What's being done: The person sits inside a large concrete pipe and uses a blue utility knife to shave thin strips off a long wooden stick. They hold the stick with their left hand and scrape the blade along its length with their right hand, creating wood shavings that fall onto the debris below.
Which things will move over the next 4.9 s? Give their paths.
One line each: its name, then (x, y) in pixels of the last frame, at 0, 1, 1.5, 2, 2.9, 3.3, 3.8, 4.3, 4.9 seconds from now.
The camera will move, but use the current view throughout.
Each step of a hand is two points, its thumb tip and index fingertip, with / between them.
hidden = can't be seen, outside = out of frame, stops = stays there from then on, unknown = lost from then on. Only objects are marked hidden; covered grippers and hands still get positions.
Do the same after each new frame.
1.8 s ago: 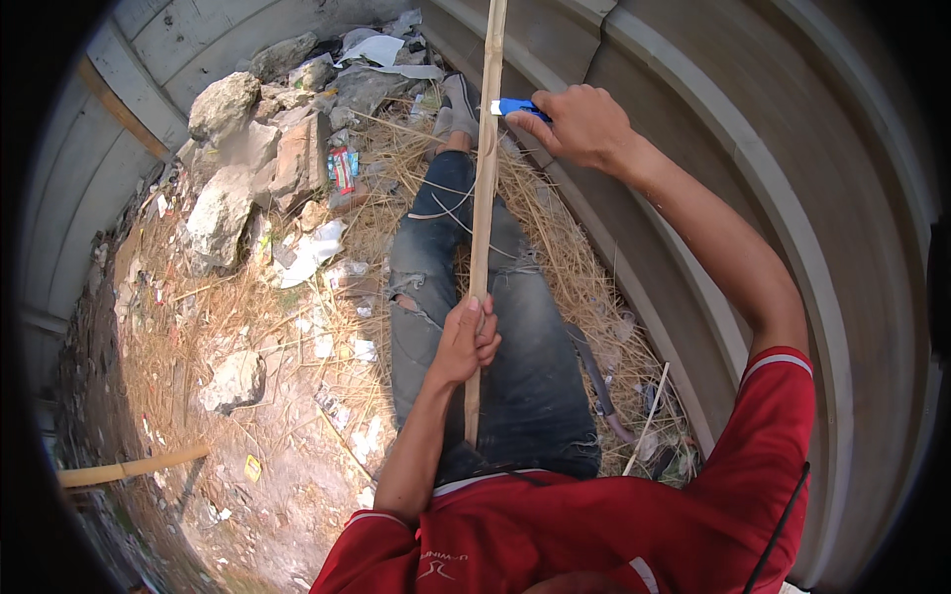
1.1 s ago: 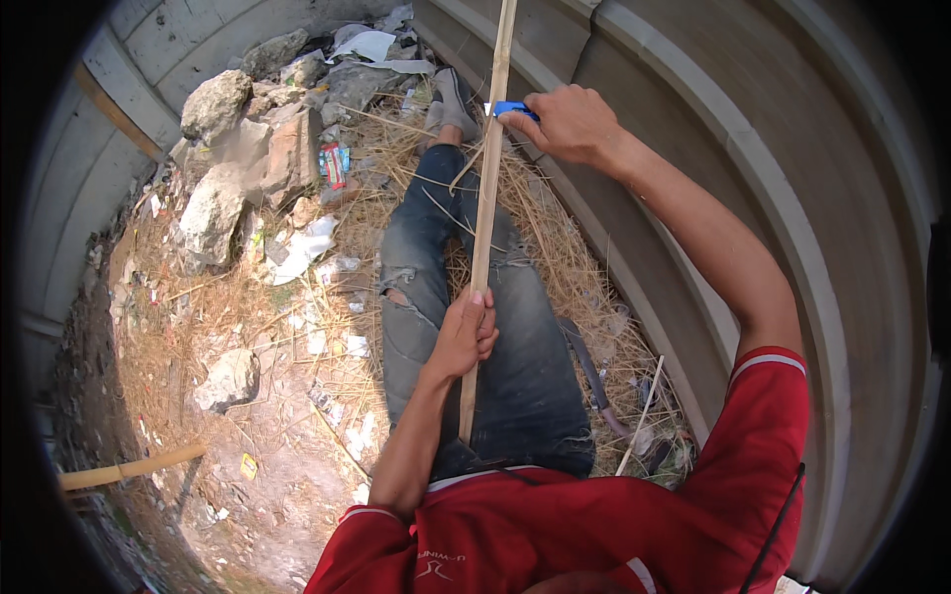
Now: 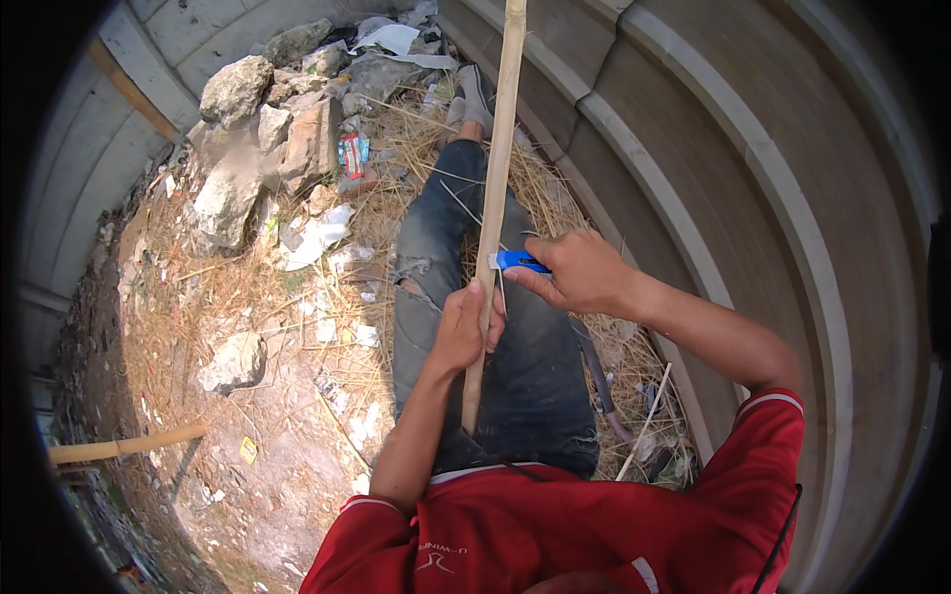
long wooden stick: (495, 200) (561, 197) (529, 188) (507, 191) (581, 183) (530, 200) (550, 196) (547, 195) (545, 189)
blue utility knife: (519, 261) (642, 20) (563, 132) (548, 126) (555, 160) (559, 177) (608, 98) (606, 62) (607, 2)
left hand: (471, 277)/(500, 308) (518, 305)/(538, 321) (511, 226)/(527, 246) (500, 236)/(515, 263) (541, 260)/(546, 277) (500, 237)/(525, 269) (516, 241)/(535, 278) (505, 240)/(519, 278) (504, 243)/(515, 279)
right hand: (514, 275)/(545, 262) (625, 16)/(636, 42) (543, 153)/(563, 155) (546, 147)/(586, 157) outside/(707, 29) (549, 193)/(584, 194) (589, 113)/(622, 140) (570, 95)/(605, 126) (566, 27)/(607, 66)

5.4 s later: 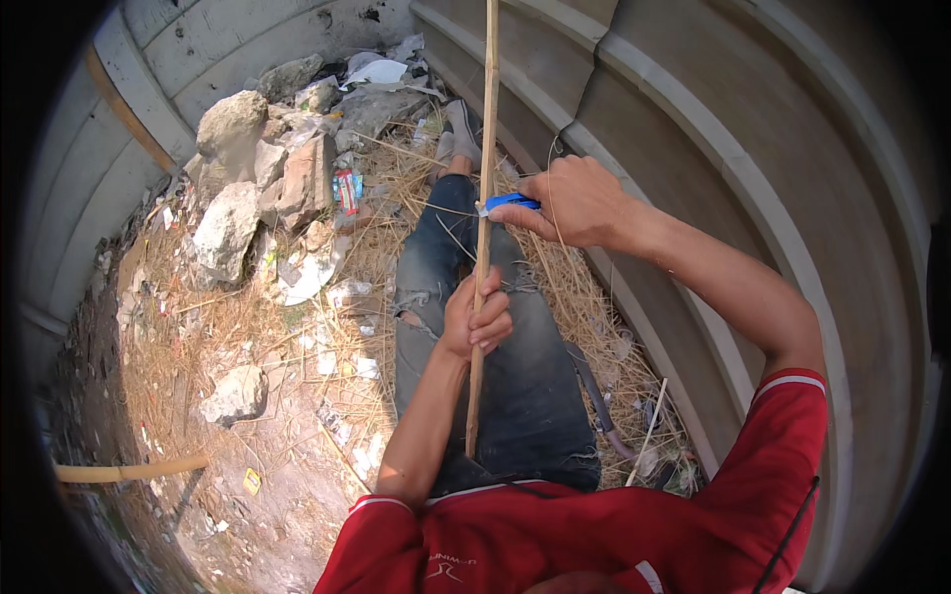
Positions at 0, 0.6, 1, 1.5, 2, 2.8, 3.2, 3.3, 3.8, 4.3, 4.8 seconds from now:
long wooden stick: (484, 223) (537, 224) (532, 229) (530, 220) (511, 217) (504, 230) (499, 223) (502, 227) (535, 226) (454, 179) (508, 218)
blue utility knife: (510, 203) (609, 39) (554, 194) (560, 255) (530, 254) (531, 248) (519, 236) (521, 254) (652, 50) (592, 143) (573, 156)
left hand: (476, 265)/(484, 290) (508, 282)/(513, 320) (509, 280)/(519, 319) (504, 276)/(512, 313) (491, 274)/(500, 307) (485, 262)/(508, 291) (481, 268)/(503, 294) (482, 269)/(504, 294) (509, 283)/(528, 313) (447, 210)/(468, 228) (498, 245)/(494, 209)
right hand: (499, 228)/(541, 217) (592, 54)/(631, 88) (553, 194)/(589, 201) (556, 267)/(600, 255) (529, 245)/(574, 234) (525, 261)/(567, 252) (516, 233)/(559, 232) (516, 244)/(558, 240) (654, 59)/(678, 104) (563, 158)/(586, 170) (536, 162)/(530, 188)

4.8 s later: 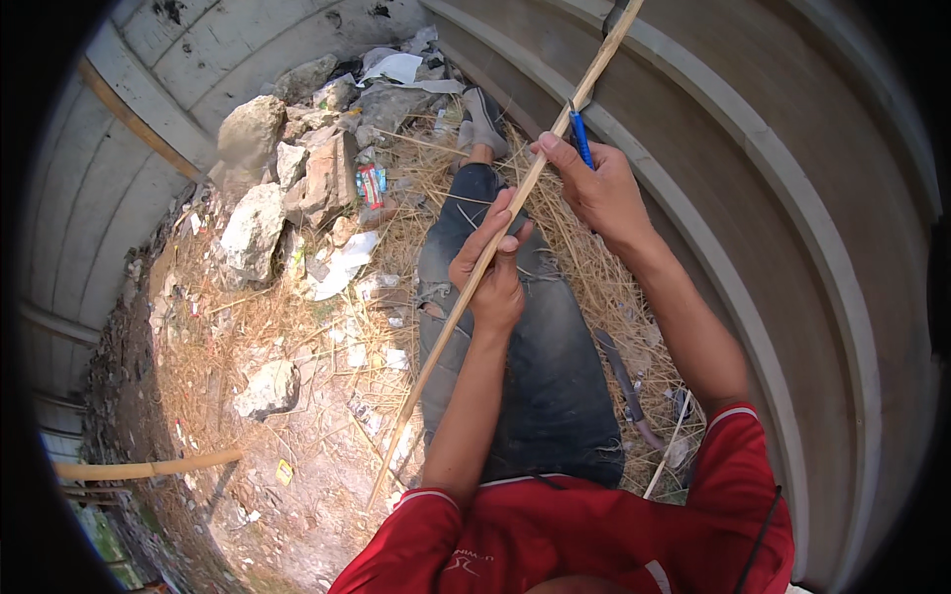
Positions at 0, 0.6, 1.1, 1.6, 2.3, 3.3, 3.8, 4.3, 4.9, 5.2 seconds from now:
long wooden stick: (516, 205) (530, 202) (506, 232) (492, 222) (471, 220) (502, 235) (520, 277) (479, 224) (473, 222) (471, 217)
blue utility knife: (580, 137) (612, 59) (535, 228) (533, 149) (618, 14) (555, 124) outside (534, 141) (521, 156) (497, 245)
left hand: (506, 234)/(502, 197) (517, 241)/(487, 199) (505, 247)/(506, 265) (497, 236)/(494, 260) (461, 262)/(477, 289) (505, 251)/(509, 275) (502, 309)/(499, 334) (484, 240)/(496, 263) (471, 248)/(488, 261) (458, 242)/(481, 269)
right hand: (539, 145)/(537, 173) (568, 58)/(580, 94) (527, 239)/(554, 246) (531, 160)/(566, 155) (609, 22)/(621, 60) (537, 149)/(570, 158) outside/(676, 28) (509, 138)/(533, 168) (505, 169)/(532, 180) (492, 258)/(525, 247)

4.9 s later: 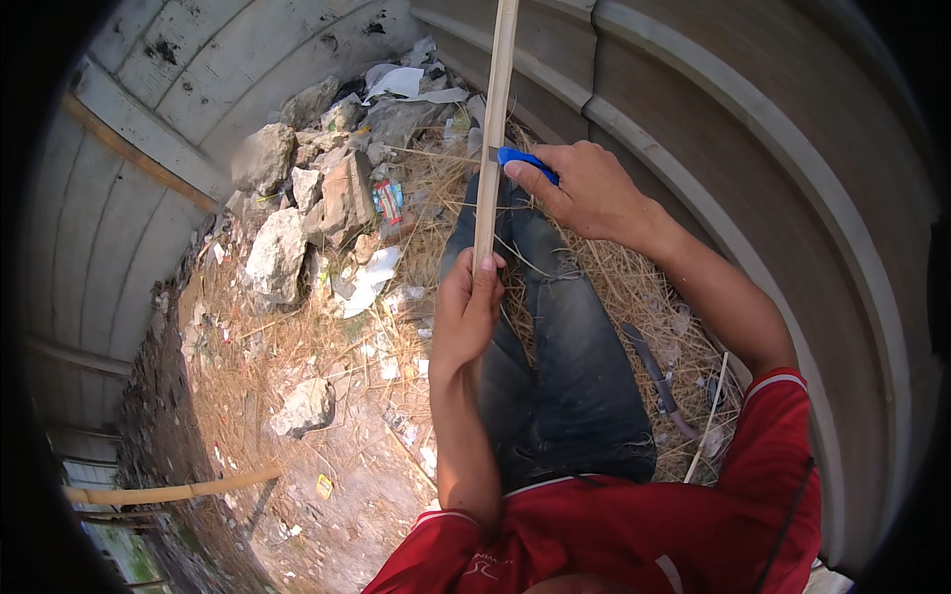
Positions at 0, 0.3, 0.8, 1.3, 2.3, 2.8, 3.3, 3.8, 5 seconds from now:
long wooden stick: (484, 230) (483, 225) (487, 228) (494, 239) (493, 280) (528, 301) (539, 288) (541, 314) (532, 297)
blue utility knife: (523, 160) (511, 250) (513, 258) (530, 170) (634, 104) (565, 215) (553, 303) (565, 297) (568, 193)
left hand: (485, 256)/(503, 267) (473, 251)/(498, 275) (479, 259)/(497, 282) (485, 271)/(504, 295) (481, 306)/(497, 336) (532, 313)/(541, 327) (538, 309)/(541, 312) (541, 328)/(542, 329) (538, 304)/(535, 320)
right hand: (508, 176)/(539, 182) (506, 264)/(540, 249) (509, 263)/(546, 255) (519, 188)/(565, 201) (612, 106)/(603, 127) (537, 221)/(539, 233) (544, 312)/(573, 313) (559, 299)/(593, 299) (556, 204)/(591, 209)

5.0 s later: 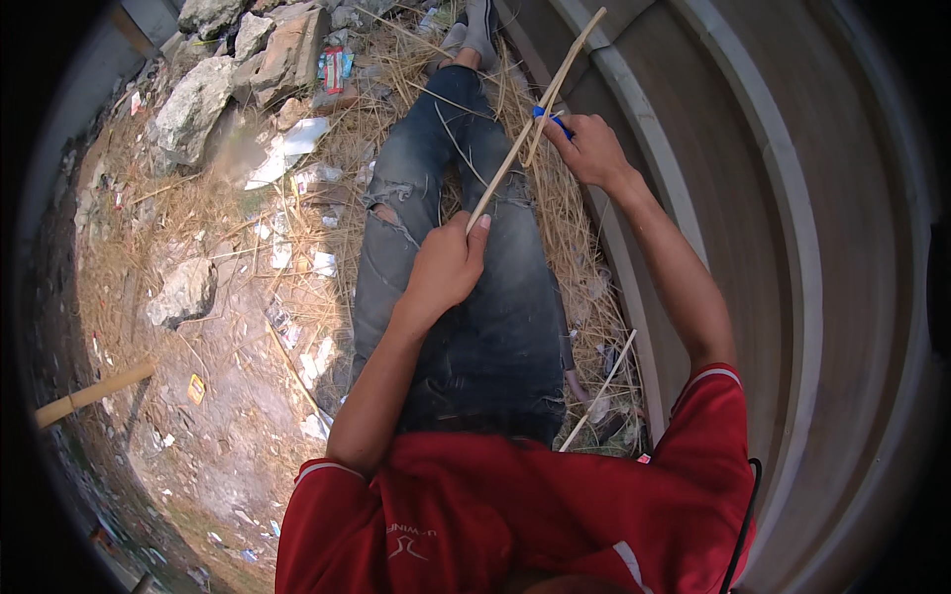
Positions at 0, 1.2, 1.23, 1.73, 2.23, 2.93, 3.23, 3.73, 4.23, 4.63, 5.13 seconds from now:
long wooden stick: (478, 212) (497, 227) (497, 228) (500, 229) (455, 151) outside (512, 187) (493, 174) (500, 209) (494, 204) (475, 205)
blue utility knife: (553, 119) (623, 88) (626, 88) (740, 65) (699, 62) (630, 59) (648, 52) (558, 131) (601, 98) (600, 88) (571, 111)
left hand: (485, 223)/(472, 239) (487, 255)/(471, 269) (488, 256)/(471, 270) (488, 256)/(472, 269) (444, 164)/(443, 193) outside (496, 215)/(486, 239) (493, 191)/(488, 213) (490, 234)/(473, 240) (478, 247)/(464, 252) (490, 219)/(479, 215)
right hand: (539, 124)/(567, 145) (613, 93)/(611, 69) (615, 91)/(614, 70) (743, 42)/(724, 46) (652, 44)/(656, 49) (595, 47)/(589, 51) (611, 34)/(589, 49) (545, 134)/(554, 153) (580, 102)/(586, 131) (585, 92)/(603, 104) (556, 117)/(573, 125)

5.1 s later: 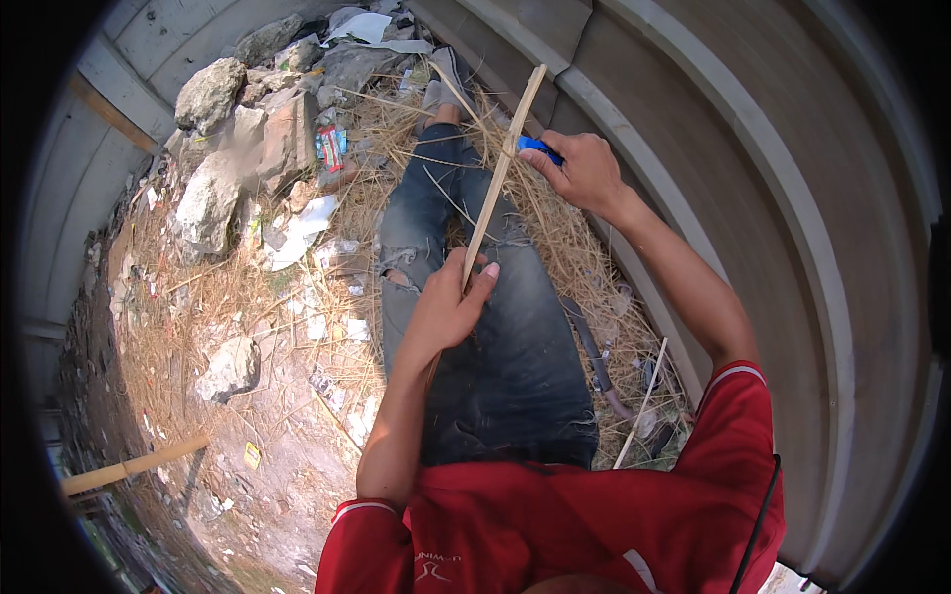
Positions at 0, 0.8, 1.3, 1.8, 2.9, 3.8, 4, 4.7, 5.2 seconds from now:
long wooden stick: (471, 255) (470, 259) (484, 283) (472, 256) (479, 289) (476, 272) (472, 255) (463, 248) (481, 243)
blue utility knife: (538, 147) (527, 179) (613, 105) (502, 237) (591, 119) (590, 120) (507, 235) (494, 232) (508, 222)
left hand: (485, 266)/(478, 263) (474, 272)/(473, 256) (482, 313)/(478, 294) (476, 272)/(475, 257) (472, 314)/(472, 302) (472, 300)/(460, 270) (468, 289)/(454, 254) (463, 270)/(453, 248) (479, 265)/(470, 242)
right hand: (523, 157)/(545, 159) (517, 185)/(543, 193) (602, 103)/(617, 132) (494, 252)/(520, 242) (577, 120)/(594, 150) (573, 123)/(585, 153) (502, 226)/(529, 237) (486, 225)/(517, 225) (502, 211)/(529, 217)

